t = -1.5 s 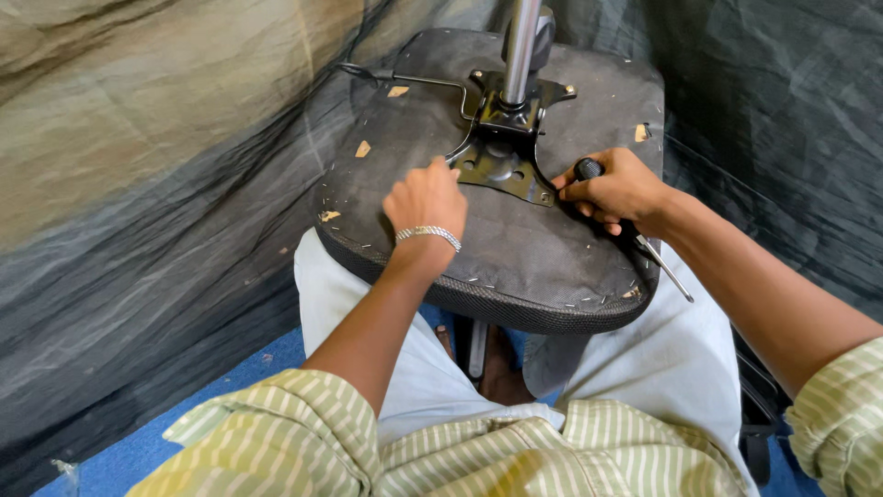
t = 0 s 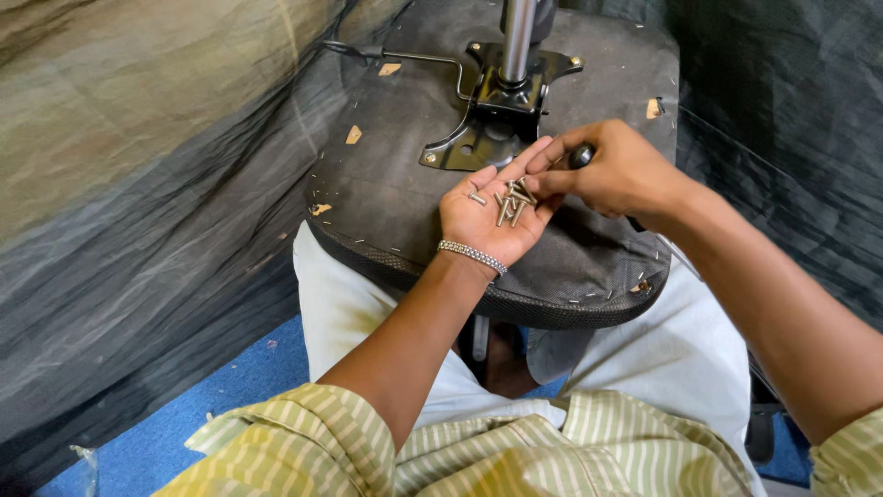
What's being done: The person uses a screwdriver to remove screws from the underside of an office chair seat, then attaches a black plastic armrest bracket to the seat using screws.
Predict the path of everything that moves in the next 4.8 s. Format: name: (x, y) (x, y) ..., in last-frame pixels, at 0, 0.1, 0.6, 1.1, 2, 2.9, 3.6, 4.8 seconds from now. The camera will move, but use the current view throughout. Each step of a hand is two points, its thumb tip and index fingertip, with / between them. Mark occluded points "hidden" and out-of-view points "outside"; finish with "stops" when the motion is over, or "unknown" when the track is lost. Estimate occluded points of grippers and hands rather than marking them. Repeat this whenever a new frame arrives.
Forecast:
black-handled screwdriver: (621, 203) (614, 207) (618, 213) (618, 213) (619, 206) (622, 207) (618, 210) (639, 206)
handful of silver screws: (509, 203) (508, 203) (507, 200) (506, 200) (507, 192) (513, 190) (510, 178) (517, 161)
left hand: (496, 160)/(553, 134) (494, 166)/(548, 141) (488, 161)/(546, 131) (488, 159)/(549, 129) (486, 147)/(552, 133) (483, 120)/(563, 108) (486, 146)/(536, 108) (490, 119)/(548, 74)
right hand: (537, 186)/(540, 178) (533, 193)/(536, 173) (544, 202)/(548, 188) (544, 205)/(545, 192) (534, 193)/(542, 169) (542, 197)/(546, 180) (535, 196)/(561, 191) (561, 163)/(560, 132)

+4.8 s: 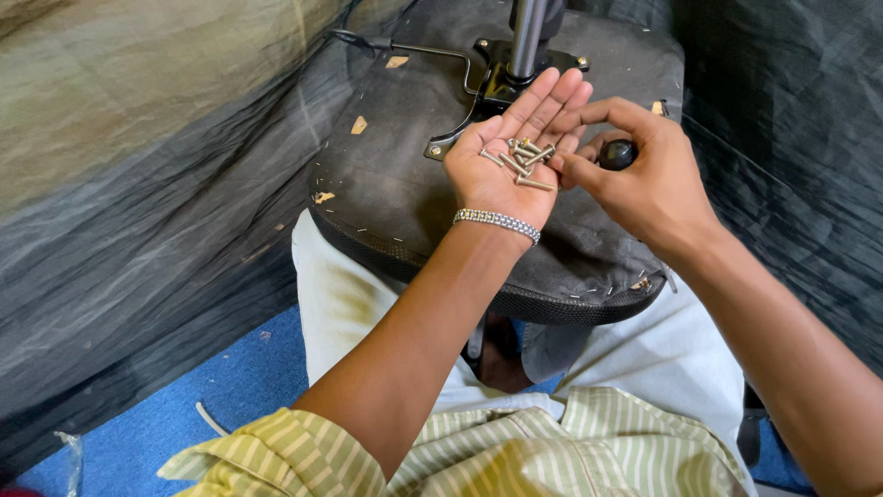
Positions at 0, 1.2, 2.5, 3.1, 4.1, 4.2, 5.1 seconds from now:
black-handled screwdriver: (643, 208) (659, 194) (624, 197) (681, 98) (597, 87) (598, 88) (600, 102)
single silver screw: hidden (575, 131) (553, 173) hidden (555, 183) stops
left hand: (496, 119)/(554, 75) (492, 136)/(541, 93) (546, 185)/(528, 181) (550, 182)/(547, 181) (548, 185)/(543, 182) stops
right hand: (566, 164)/(566, 133) (575, 136)/(580, 120) (562, 177)/(561, 157) outside/(695, 30) (645, 7)/outside (624, 59)/outside (582, 64)/outside

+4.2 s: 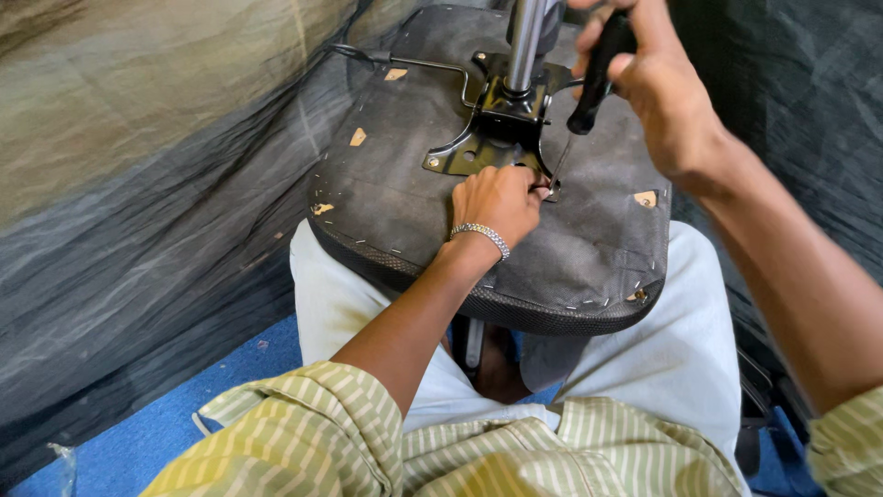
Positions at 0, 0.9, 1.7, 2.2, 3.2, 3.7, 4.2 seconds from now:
black-handled screwdriver: (590, 97) (593, 109) (591, 126) (601, 104) (598, 110) (600, 115) (589, 121)
right hand: (615, 69)/(583, 7) (575, 73)/(610, 0) (592, 124)/(607, 54) (608, 81)/(639, 10) (584, 62)/(627, 11) (593, 111)/(624, 48) (611, 108)/(610, 45)

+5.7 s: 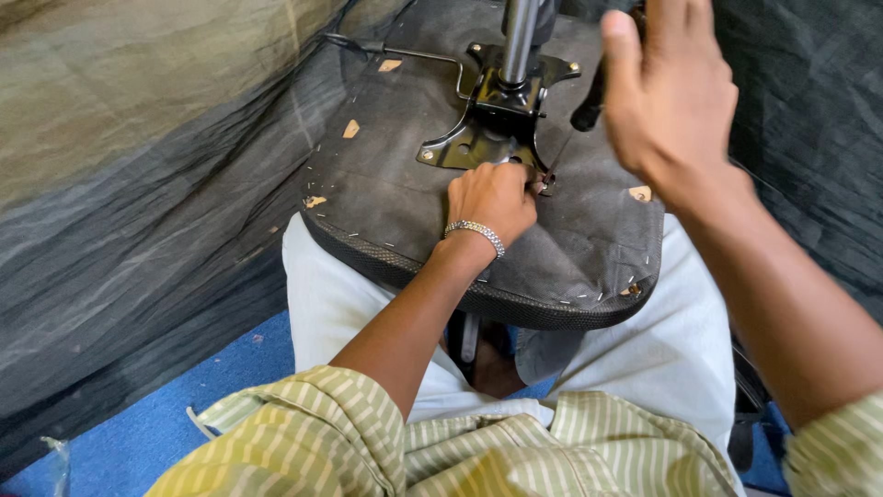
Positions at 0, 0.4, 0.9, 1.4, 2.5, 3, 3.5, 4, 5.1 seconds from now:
right hand: (617, 34)/outside (604, 42)/(642, 27) (584, 83)/(621, 26) (618, 104)/(643, 24) (626, 77)/(634, 9) (595, 51)/outside (585, 51)/outside (593, 75)/(633, 24) (577, 96)/(598, 22)

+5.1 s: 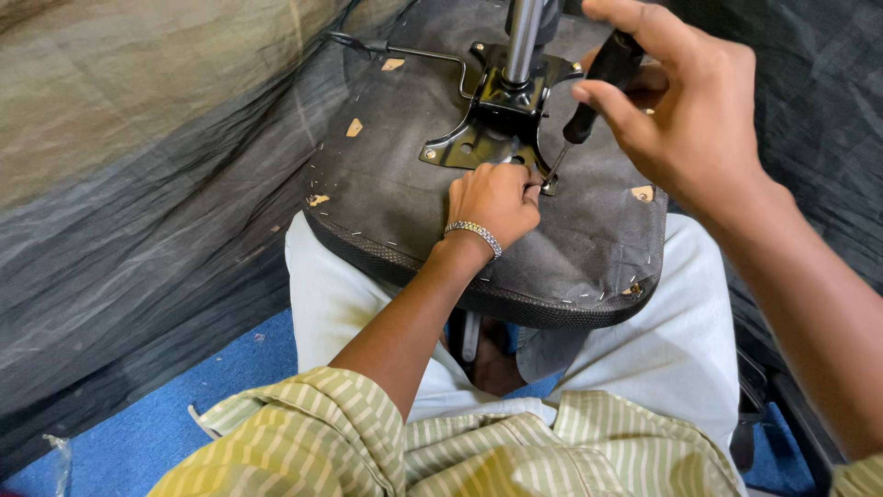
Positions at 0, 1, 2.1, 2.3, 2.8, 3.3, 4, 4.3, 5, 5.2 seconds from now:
black-handled screwdriver: (592, 104) (586, 107) (598, 122) (583, 115) (601, 112) (585, 100) (588, 96) (584, 102) (594, 101) (594, 100)
left hand: (534, 190)/(534, 188) (532, 193)/(533, 185) (545, 191)/(537, 189) stops
right hand: (580, 96)/(602, 22) (592, 61)/(613, 30) (548, 101)/(586, 104) (552, 110)/(585, 128) (588, 17)/(598, 86) (547, 38)/(597, 93) (559, 13)/(578, 67) (561, 31)/(551, 58) (592, 43)/(582, 74) (589, 46)/(596, 100)

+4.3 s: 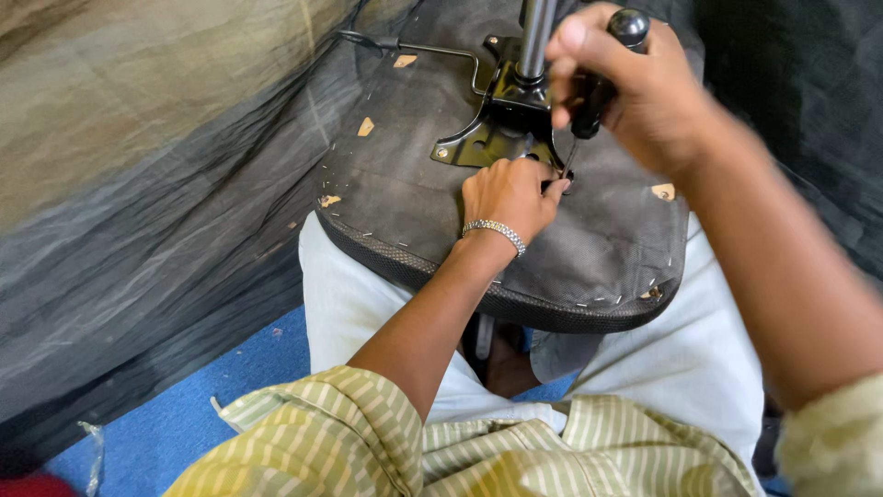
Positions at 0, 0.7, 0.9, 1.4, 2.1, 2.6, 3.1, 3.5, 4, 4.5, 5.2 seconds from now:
black-handled screwdriver: (597, 97) (608, 95) (608, 94) (593, 99) (605, 88) (607, 110) (634, 113) (669, 107) (631, 220) (632, 221) (606, 209)
handful of silver screws: hidden hidden hidden hidden hidden hidden hidden hidden (539, 185) (557, 192) hidden
left hand: (564, 185)/(551, 182) (565, 185)/(556, 183) (565, 187)/(559, 184) (562, 186)/(555, 181) (563, 185)/(556, 181) (566, 183)/(547, 182) (553, 189)/(550, 185) (539, 156)/(543, 158) (528, 158)/(557, 117) (551, 155)/(560, 127) (430, 118)/(423, 130)
right hand: (573, 23)/(564, 52) (606, 35)/(596, 68) (602, 39)/(610, 94) (570, 81)/(559, 74) (620, 36)/(580, 31) (582, 39)/(588, 72) (629, 41)/(617, 84) (639, 58)/(631, 90) (579, 165)/(577, 180) (583, 164)/(587, 183) (538, 178)/(586, 164)

